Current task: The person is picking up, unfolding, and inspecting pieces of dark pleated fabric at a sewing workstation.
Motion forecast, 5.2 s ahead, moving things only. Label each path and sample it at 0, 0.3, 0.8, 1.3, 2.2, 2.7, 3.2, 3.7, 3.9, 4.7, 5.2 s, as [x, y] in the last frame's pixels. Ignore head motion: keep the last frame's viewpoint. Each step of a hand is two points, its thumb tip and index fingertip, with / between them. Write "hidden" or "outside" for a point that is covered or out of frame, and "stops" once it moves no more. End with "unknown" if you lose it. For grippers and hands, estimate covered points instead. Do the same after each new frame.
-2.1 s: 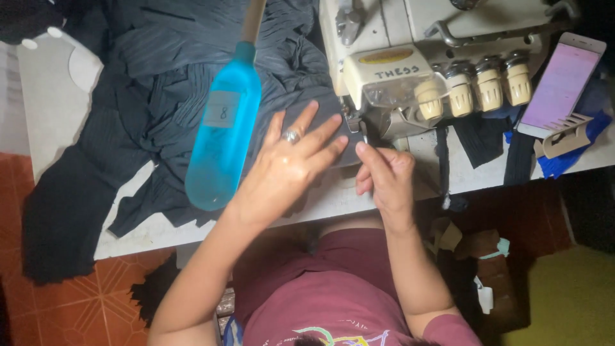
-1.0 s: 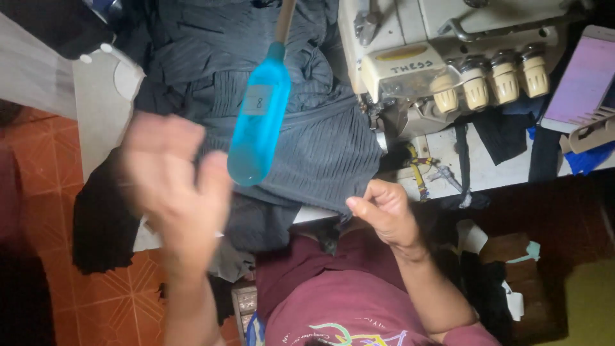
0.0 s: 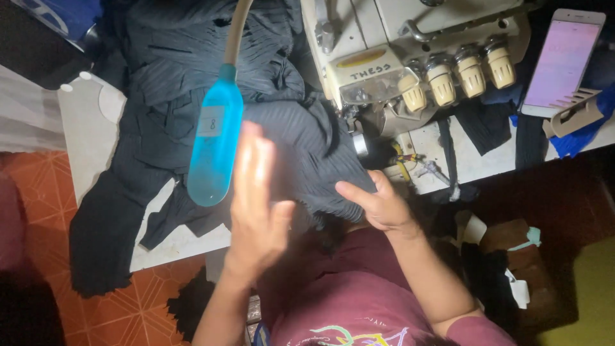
dark gray pleated garment: [303, 154] [302, 145] [310, 145] [303, 164] [299, 161] [301, 157] [287, 128] [276, 119] [276, 120] [285, 135] [283, 130]
small dark pleated fabric band: hidden hidden hidden hidden hidden [182, 184] [342, 160] [332, 159] [333, 161] [347, 156] [341, 153]
left hand: [287, 203]/[267, 139] [334, 169]/[333, 132] [342, 155]/[306, 127] [127, 162]/[111, 153] [156, 183]/[129, 174] [179, 181]/[187, 167] [329, 140]/[317, 146] [320, 134]/[311, 143] [320, 137]/[310, 143] [342, 164]/[360, 147] [349, 179]/[357, 169]
right hand: [334, 184]/[336, 184] [332, 184]/[339, 184] [365, 164]/[356, 170] [350, 177]/[348, 170] [352, 172]/[351, 166] [359, 171]/[353, 165] [392, 152]/[372, 169] [350, 174]/[359, 181] [354, 178]/[359, 183] [372, 158]/[355, 165] [358, 186]/[354, 171]

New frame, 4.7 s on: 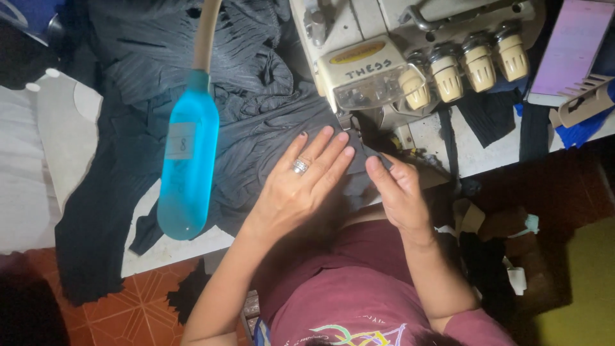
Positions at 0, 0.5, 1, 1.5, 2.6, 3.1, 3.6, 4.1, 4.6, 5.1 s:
dark gray pleated garment: [274, 135] [272, 130] [268, 130] [264, 114] [267, 140] [254, 133] [238, 125] stops
small dark pleated fabric band: [341, 159] [334, 155] [331, 154] [323, 136] hidden hidden hidden hidden hidden hidden
dark pleated fabric piece: hidden hidden hidden hidden hidden hidden [485, 265] [476, 263] [520, 285] [385, 285]
left hand: [336, 168]/[355, 151] [343, 185]/[353, 175] [362, 207]/[358, 175] [320, 170]/[338, 150] [211, 148]/[193, 145] unknown
right hand: [369, 159]/[350, 167] [354, 188]/[349, 172] [374, 171]/[364, 179] [356, 149]/[348, 177] [415, 173]/[404, 197] [420, 183]/[412, 207] [512, 250]/[515, 249] [479, 243]/[490, 242] [523, 271]/[529, 268] [449, 273]/[451, 247]

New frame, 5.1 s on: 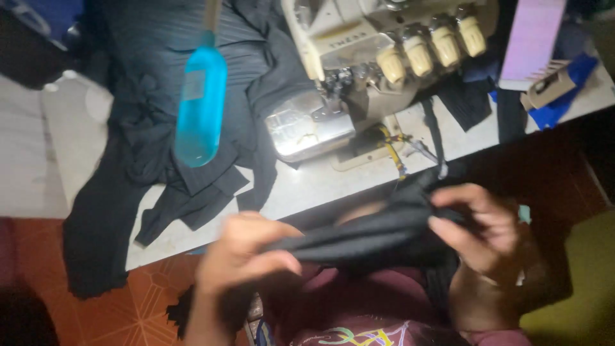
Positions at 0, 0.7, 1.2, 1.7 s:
dark pleated fabric piece: [375, 235] [312, 157] [311, 137] [303, 151]
left hand: [301, 264]/[302, 238] [318, 179]/[317, 181] [307, 93]/[300, 95] [291, 104]/[293, 92]
right hand: [433, 224]/[433, 201] [344, 159]/[331, 158] [335, 174]/[337, 161] [343, 174]/[340, 163]

